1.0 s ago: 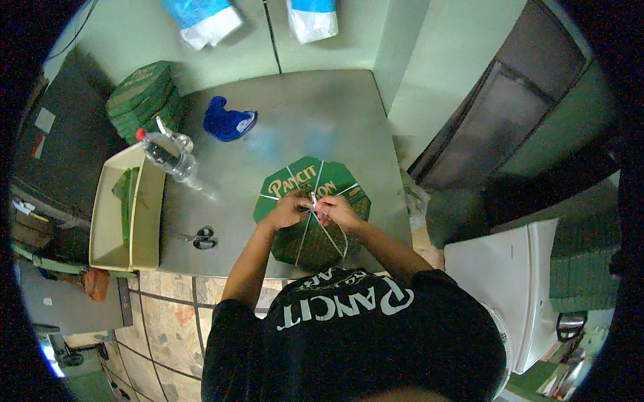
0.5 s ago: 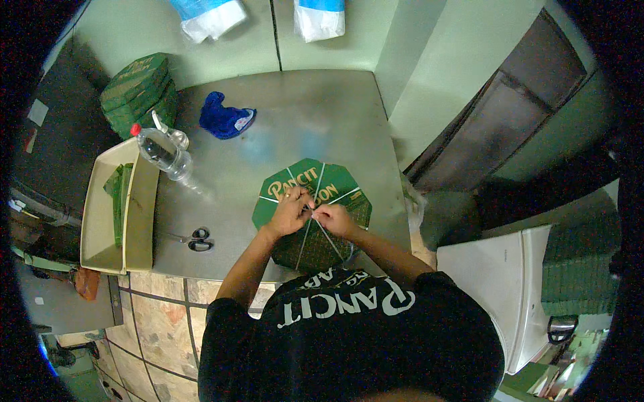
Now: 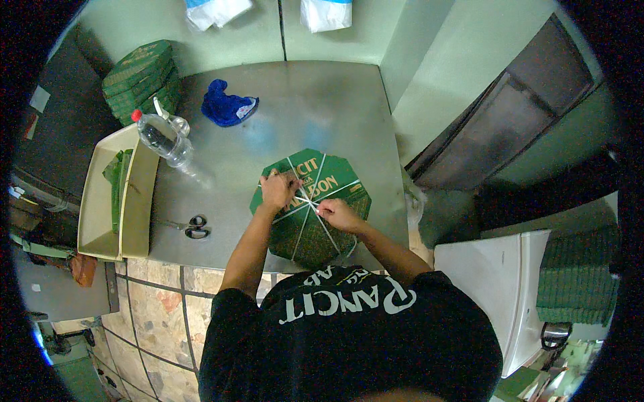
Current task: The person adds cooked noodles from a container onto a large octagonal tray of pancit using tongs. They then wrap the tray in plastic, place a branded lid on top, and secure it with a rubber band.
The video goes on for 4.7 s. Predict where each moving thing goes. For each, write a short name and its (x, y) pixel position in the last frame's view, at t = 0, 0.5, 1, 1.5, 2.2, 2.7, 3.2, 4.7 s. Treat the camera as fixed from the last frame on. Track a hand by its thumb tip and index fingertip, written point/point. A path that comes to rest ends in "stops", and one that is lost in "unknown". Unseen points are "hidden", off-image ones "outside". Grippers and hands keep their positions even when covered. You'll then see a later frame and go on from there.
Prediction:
black-handled scissors: (188, 227) (188, 227) (201, 221) (352, 208) (393, 216) (345, 216) (382, 178) (385, 173)
left hand: (300, 182)/(293, 184) (203, 197)/(189, 198) (192, 207)/(193, 206) (308, 184)/(303, 187) (298, 210)/(293, 205) (315, 188)/(308, 197) (342, 232)/(342, 236) (302, 283)/(307, 282)
right hand: (318, 212)/(320, 212) (331, 193)/(331, 187) (235, 225)/(236, 219) (355, 211)/(355, 195) (388, 225)/(391, 218) (359, 222)/(370, 205) (387, 183)/(395, 178) (315, 210)/(311, 203)

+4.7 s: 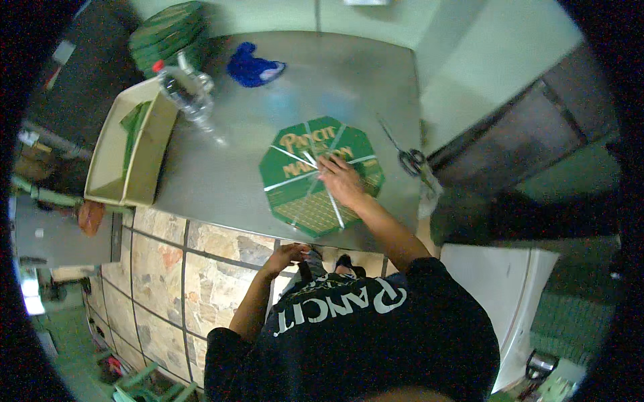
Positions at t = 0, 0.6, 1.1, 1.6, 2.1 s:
green octagonal pancit box: (321, 174) (245, 187) (211, 195) stops
white plastic tying string: (319, 169) (233, 187) (198, 189) (203, 192) (203, 192)
left hand: (301, 253)/(307, 252) (230, 240)/(243, 237) (212, 245)/(223, 242) (238, 271)/(248, 267) (297, 344)/(301, 347)
right hand: (326, 178)/(323, 171) (232, 191)/(231, 188) (197, 192)/(200, 193) (302, 227)/(298, 220) (264, 268)/(278, 261)

